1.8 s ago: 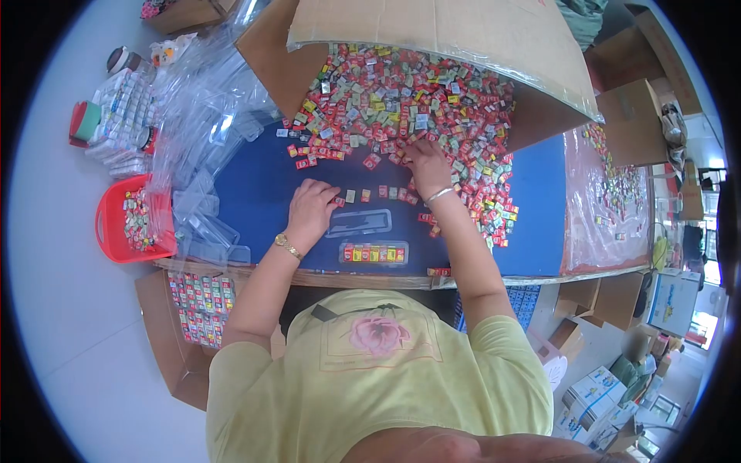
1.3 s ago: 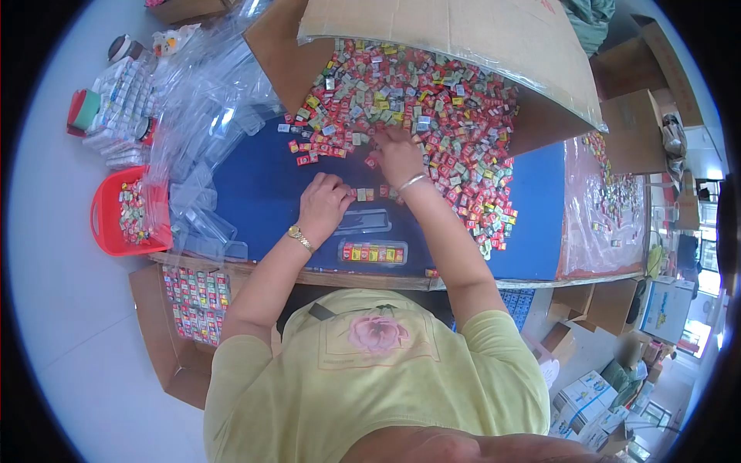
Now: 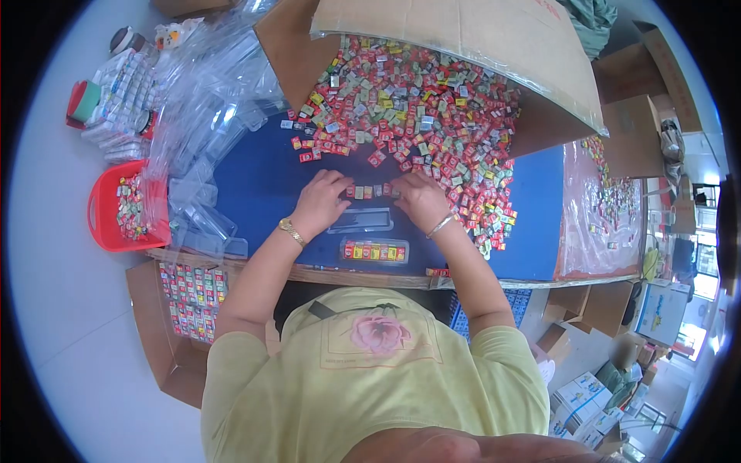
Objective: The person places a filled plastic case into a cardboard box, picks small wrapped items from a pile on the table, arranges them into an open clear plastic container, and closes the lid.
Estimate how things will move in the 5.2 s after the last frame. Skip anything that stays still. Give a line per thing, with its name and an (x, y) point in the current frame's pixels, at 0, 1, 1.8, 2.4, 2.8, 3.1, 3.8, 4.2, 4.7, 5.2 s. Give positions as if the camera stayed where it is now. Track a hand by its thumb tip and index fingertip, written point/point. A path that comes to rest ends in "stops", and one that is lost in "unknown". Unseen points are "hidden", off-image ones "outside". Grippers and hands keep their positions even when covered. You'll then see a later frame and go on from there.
clear plastic tray: (361, 220) (361, 220) (354, 220) (361, 230) (374, 254) stops
clear plastic tray: hidden hidden hidden hidden hidden (195, 189) (337, 198) (358, 216) stops
row of small wrapped items: (368, 191) (361, 211) (354, 219) (362, 231) (374, 256) stops
left hand: (347, 207)/(351, 183) (347, 221)/(350, 207) (339, 229)/(344, 224) (335, 246)/(337, 219) (320, 242)/(314, 221) (203, 183)/(193, 169) (331, 206)/(334, 200) (360, 192)/(361, 183) (359, 177)/(359, 162) (360, 142)/(362, 133)
right hand: (401, 202)/(396, 184) (386, 220)/(378, 206) (370, 229)/(366, 222) (392, 244)/(384, 224) (396, 251)/(393, 231) (343, 204)/(333, 192) (376, 190)/(376, 176) (378, 164)/(376, 154) (384, 160)/(382, 154) (375, 144)/(373, 138)

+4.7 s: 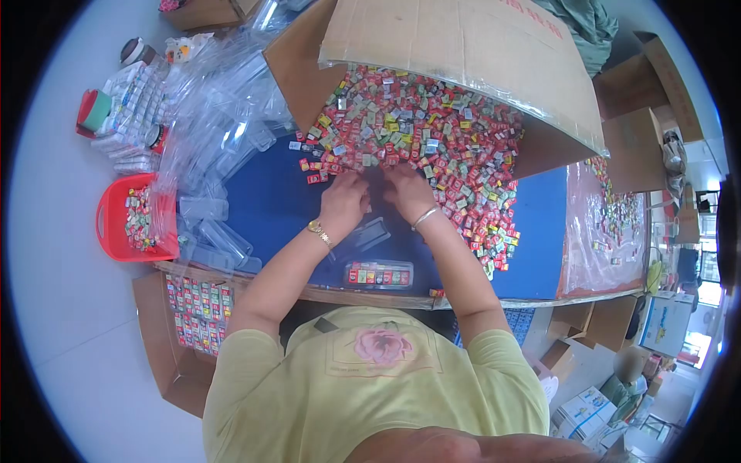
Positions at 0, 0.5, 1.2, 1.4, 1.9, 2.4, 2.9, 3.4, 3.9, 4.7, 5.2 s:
row of small wrapped items: hidden hidden hidden hidden hidden (365, 191) (365, 191) (365, 191) (349, 196) (366, 193) (368, 200)
left hand: (365, 200)/(365, 185) (367, 165)/(369, 156) (350, 198)/(351, 184) (355, 202)/(355, 188) (338, 152)/(341, 143) (338, 191)/(339, 182) (351, 205)/(353, 195) (360, 222)/(367, 214) (343, 207)/(335, 190) (347, 211)/(346, 186) (355, 213)/(362, 194)
right hand: (390, 184)/(388, 177) (381, 167)/(379, 161) (395, 140)/(397, 135) (396, 141)/(397, 138) (378, 181)/(381, 178) (384, 184)/(384, 180) (389, 212)/(392, 199) (391, 189)/(391, 181) (358, 166)/(359, 161) (388, 200)/(382, 176) (383, 207)/(375, 187)

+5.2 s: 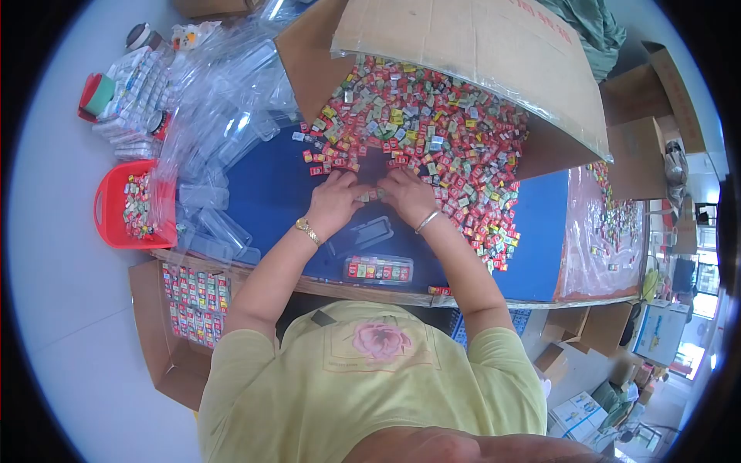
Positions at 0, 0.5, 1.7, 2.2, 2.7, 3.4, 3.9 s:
clear plastic tray: (361, 236) (361, 236) (357, 239) (358, 238) (355, 236) (376, 270) (378, 271)
row of small wrapped items: (370, 194) (366, 200) (357, 239) (358, 238) (355, 236) (376, 273) (378, 273)
left hand: (357, 207)/(365, 188) (353, 212)/(358, 197) (342, 244)/(343, 237) (348, 247)/(354, 239) (333, 257)/(340, 231) (343, 282)/(356, 262) (211, 187)/(207, 177)
right hand: (385, 202)/(379, 182) (386, 208)/(379, 194) (378, 239)/(378, 232) (371, 240)/(367, 231) (381, 240)/(372, 225) (401, 282)/(402, 269) (410, 233)/(413, 229)

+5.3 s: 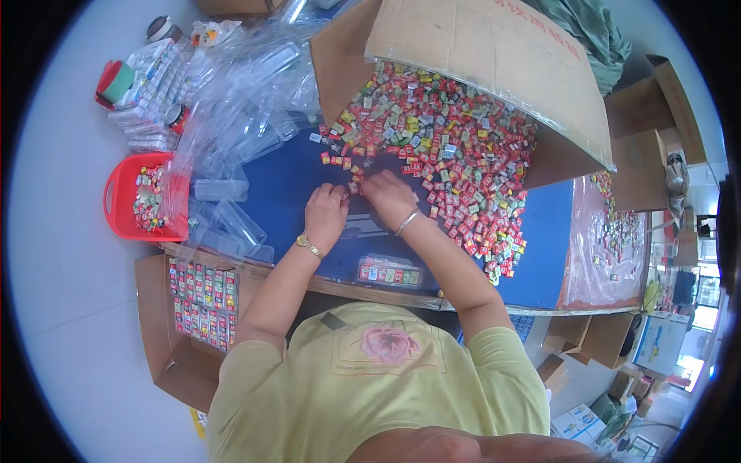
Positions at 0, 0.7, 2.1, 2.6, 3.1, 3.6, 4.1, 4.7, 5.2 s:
left hand: (346, 202)/(344, 187) (351, 204)/(351, 189) (338, 205)/(341, 192) (310, 148)/(312, 140) (335, 201)/(331, 195) (332, 203)/(324, 192) (327, 211)/(322, 192) (334, 214)/(332, 196) (332, 218)/(331, 208)
right hand: (367, 198)/(364, 188) (368, 193)/(370, 187) (370, 203)/(374, 192) (339, 150)/(335, 140) (349, 202)/(352, 196) (353, 204)/(355, 197) (378, 152)/(378, 144) (385, 209)/(379, 194) (357, 214)/(349, 198)

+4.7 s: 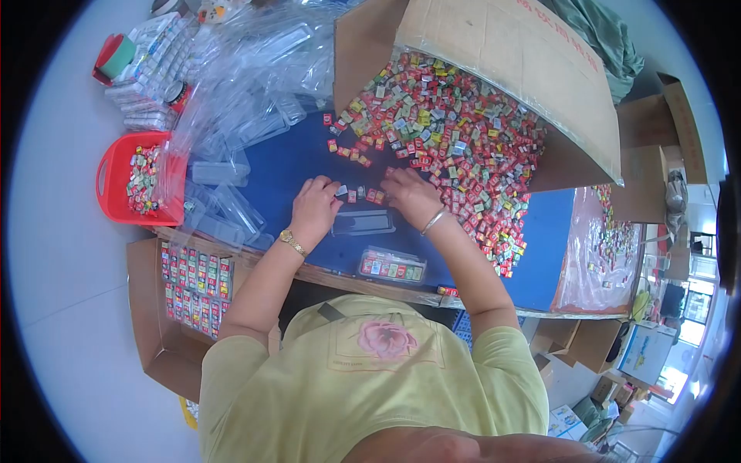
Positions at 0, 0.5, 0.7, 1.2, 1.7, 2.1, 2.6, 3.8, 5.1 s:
clear plastic tray: (364, 221) (364, 221) (364, 221) (364, 221) (364, 221) (364, 221) (364, 221) (365, 227) (398, 269)
row of small wrapped items: (361, 194) (349, 199) (340, 202) (344, 193) (361, 194) (365, 195) (371, 198) (363, 226) (396, 266)
left hand: (338, 204)/(337, 186) (336, 209)/(336, 198) (335, 209)/(334, 197) (341, 202)/(340, 192) (332, 201)/(341, 182) (351, 204)/(356, 182) (358, 207)/(364, 188) (341, 238)/(346, 226) (370, 277)/(381, 255)
right hand: (391, 202)/(386, 186) (362, 205)/(356, 189) (348, 207)/(341, 193) (357, 202)/(353, 190) (390, 201)/(384, 186) (393, 202)/(387, 186) (388, 208)/(383, 192) (381, 229)/(382, 225) (422, 287)/(421, 272)

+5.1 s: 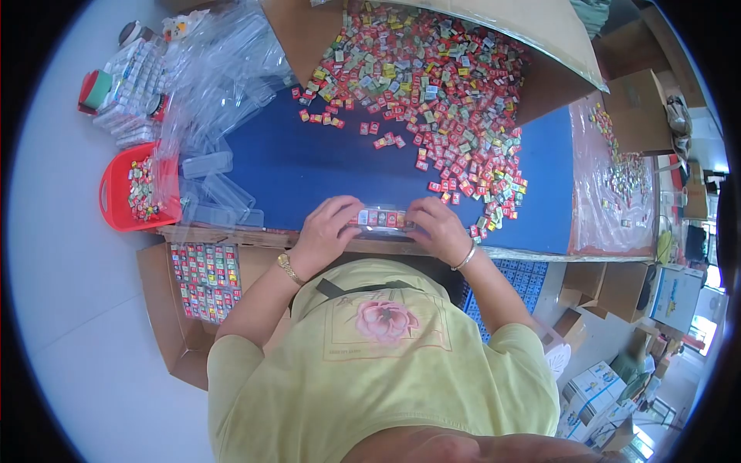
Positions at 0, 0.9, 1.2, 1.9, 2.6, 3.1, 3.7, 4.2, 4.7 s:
clear plastic tray: hidden hidden hidden (212, 171) (305, 148) (357, 168) (366, 177) stops
left hand: (355, 231)/(361, 205) (348, 228)/(350, 208) (241, 198)/(223, 189) (234, 161)/(222, 154) (302, 156)/(294, 145) (359, 180)/(360, 167) (363, 137)/(361, 129) (365, 146)/(364, 132) (350, 130)/(350, 120)
right hand: (413, 235)/(407, 217) (414, 233)/(413, 214) (419, 211)/(420, 200) (413, 206)/(413, 198) (427, 188)/(429, 182) (394, 147)/(389, 133) (394, 103)/(393, 97) (377, 144)/(375, 133) (387, 144)/(389, 135)

